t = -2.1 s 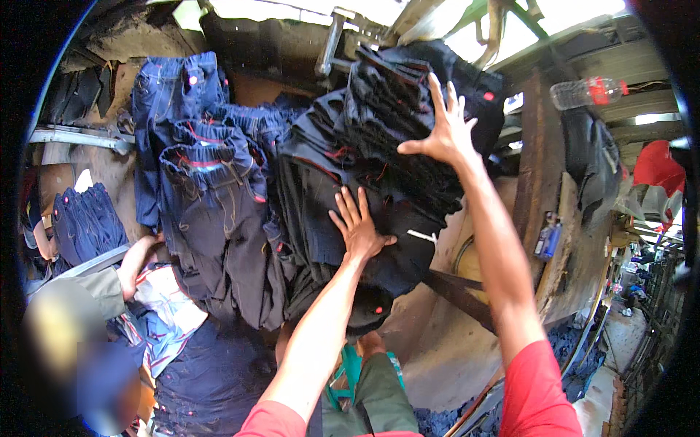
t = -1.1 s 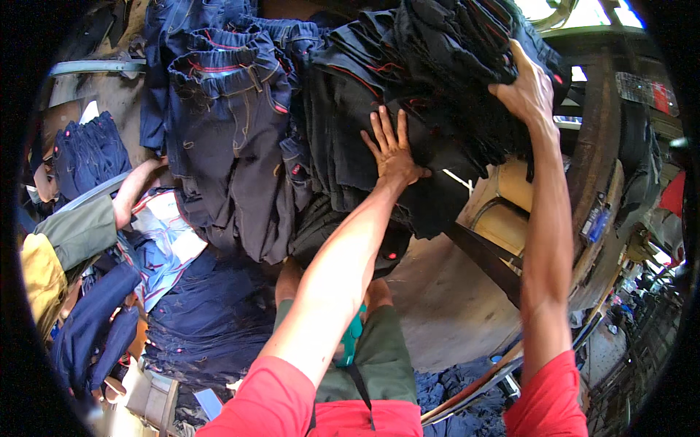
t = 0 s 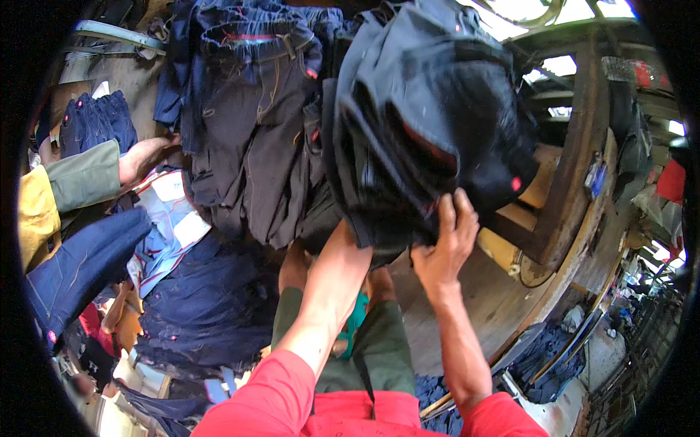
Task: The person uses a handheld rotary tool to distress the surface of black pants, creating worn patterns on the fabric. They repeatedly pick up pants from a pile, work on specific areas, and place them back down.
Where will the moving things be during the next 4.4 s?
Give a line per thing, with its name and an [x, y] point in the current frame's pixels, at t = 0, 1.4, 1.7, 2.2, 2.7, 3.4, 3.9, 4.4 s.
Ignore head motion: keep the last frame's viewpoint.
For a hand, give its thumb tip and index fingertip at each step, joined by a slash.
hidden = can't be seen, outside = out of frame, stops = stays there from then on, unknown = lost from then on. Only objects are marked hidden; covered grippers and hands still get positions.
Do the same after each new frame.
first bundle of black pants: [432, 126] [363, 224] [362, 228] [343, 230] [363, 220] stops
second bundle of black pants: [404, 95] [404, 95] [404, 95] [404, 95] [404, 95] [410, 82] [429, 79] [423, 82]
left hand: [411, 189]/[388, 154] [314, 246]/[297, 236] [316, 261]/[303, 239] [310, 256]/[297, 240] [353, 167]/[340, 138] [442, 140]/[419, 82] [439, 125]/[415, 93] [423, 34]/[406, 35]
right hand: [430, 232]/[446, 188] [350, 276]/[343, 255] [369, 245]/[387, 223] [371, 213]/[382, 204] [454, 124]/[488, 97] [470, 62]/[468, 34] [477, 129]/[480, 79] [520, 104]/[526, 71]

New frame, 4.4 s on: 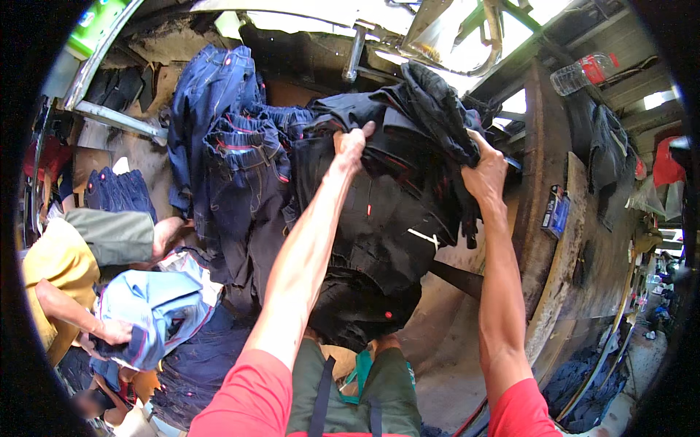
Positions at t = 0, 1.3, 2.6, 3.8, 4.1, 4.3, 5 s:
second bundle of black pants: [388, 164] [363, 268] [384, 280] [406, 176] [407, 177] [400, 182] [399, 159]
left hand: [373, 122]/[362, 125] [306, 319]/[313, 314] [335, 298]/[344, 294] [381, 192]/[396, 187] [395, 201]/[393, 206] [376, 213]/[389, 211] [377, 187]/[376, 199]
right hand: [468, 166]/[467, 131] [360, 342]/[369, 306] [436, 169]/[449, 154] [400, 160]/[434, 126] [424, 149]/[447, 129] [410, 153]/[434, 131] [415, 137]/[438, 115]

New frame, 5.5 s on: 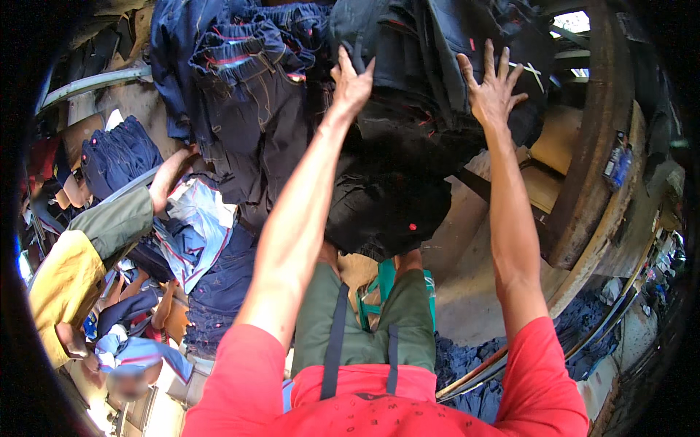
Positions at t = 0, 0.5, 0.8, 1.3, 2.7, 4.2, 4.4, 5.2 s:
second bundle of black pants: [437, 60] [435, 82] [498, 61] stops
padded wooden board: [580, 279] [580, 279] [580, 279] [580, 279] [527, 307] [540, 317] stops
black pants with red tag: hidden hidden hidden hidden [417, 405] [413, 364] [425, 380] [483, 381]
left hand: [380, 64]/[340, 48] [363, 123]/[329, 90] [372, 208]/[346, 169] [368, 171]/[341, 151] [247, 297]/[240, 273] [435, 407]/[450, 403] [444, 400]/[462, 401] [526, 336]/[532, 342]
right hand: [455, 63]/[489, 40] [446, 74]/[481, 53] [474, 155]/[492, 144] [392, 203]/[414, 170] [477, 352]/[499, 353] [403, 378]/[397, 381] [411, 390]/[406, 393] [460, 380]/[455, 374]

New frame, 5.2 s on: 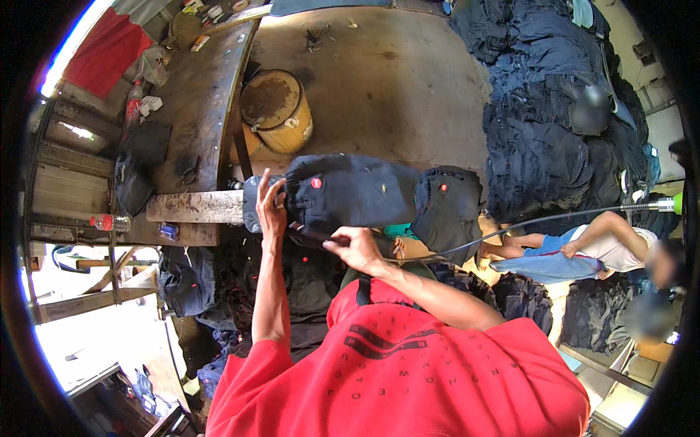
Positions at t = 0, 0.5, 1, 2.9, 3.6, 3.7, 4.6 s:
black pants with red tag: [350, 194] [334, 202] [345, 200] [317, 216] [317, 216] [317, 216] [334, 200]
rotary tool handpiece: [392, 261] [392, 261] [390, 169] [358, 201] [389, 202] [414, 186] [362, 191]
left hand: [279, 195]/[281, 183] [294, 196]/[275, 177] [354, 197]/[355, 185] [361, 196]/[364, 194] [383, 200]/[391, 204] [342, 210]/[331, 201] [319, 212]/[299, 187]
right hand: [329, 244]/[338, 241] [347, 201]/[335, 179] [395, 188]/[400, 186] unknown

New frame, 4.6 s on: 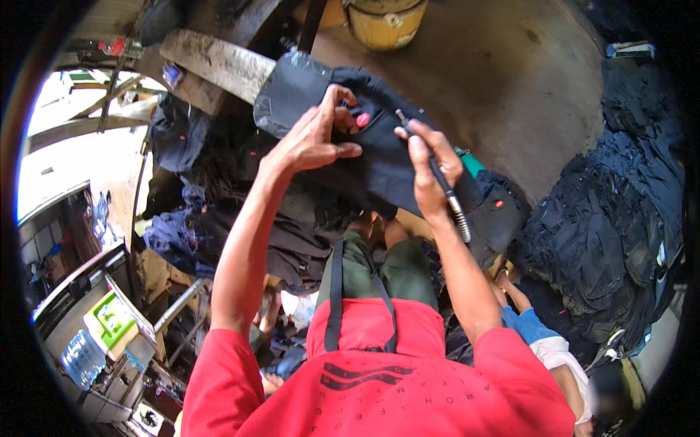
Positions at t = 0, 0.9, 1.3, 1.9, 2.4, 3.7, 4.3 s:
black pants with red tag: [388, 147] [378, 127] [378, 129] [379, 129] [384, 129] stops
rotary tool handpiece: [430, 162] [390, 170] [392, 169] [393, 169] [395, 168] [402, 164] [406, 160]
left hand: [358, 150]/[353, 102] [358, 149]/[346, 95] [361, 147]/[346, 99] [362, 145]/[345, 95] stops
right hand: [412, 139]/[412, 126] [380, 157]/[375, 139] [385, 158]/[378, 138] [386, 158]/[381, 138] [386, 157]/[382, 138] [395, 151]/[392, 132] [398, 145]/[400, 127]

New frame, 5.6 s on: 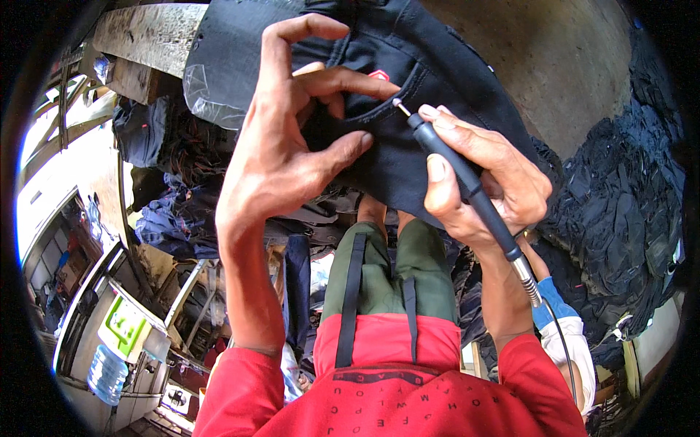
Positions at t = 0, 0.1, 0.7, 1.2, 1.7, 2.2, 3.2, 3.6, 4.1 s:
black pants with red tag: [416, 109] [414, 110] [424, 105] [419, 122] [399, 130] [260, 64] [280, 78] [253, 73] [241, 74]
rotary tool handpiece: [459, 177] [458, 180] [461, 176] [577, 196] [527, 153] outside [440, 69] [312, 42] [295, 30]
left hand: [373, 134]/[336, 30] [374, 135]/[334, 31] [377, 139]/[334, 31] [376, 153]/[243, 46] [398, 75]/[359, 38] [209, 6]/outside outside outside outside
right hand: [443, 150]/[442, 117] [439, 152]/[438, 119] [444, 145]/[443, 112] [557, 172]/[558, 144] [476, 123]/[518, 108] outside [390, 30]/[391, 10] [295, 35]/[277, 8] [286, 30]/[265, 4]

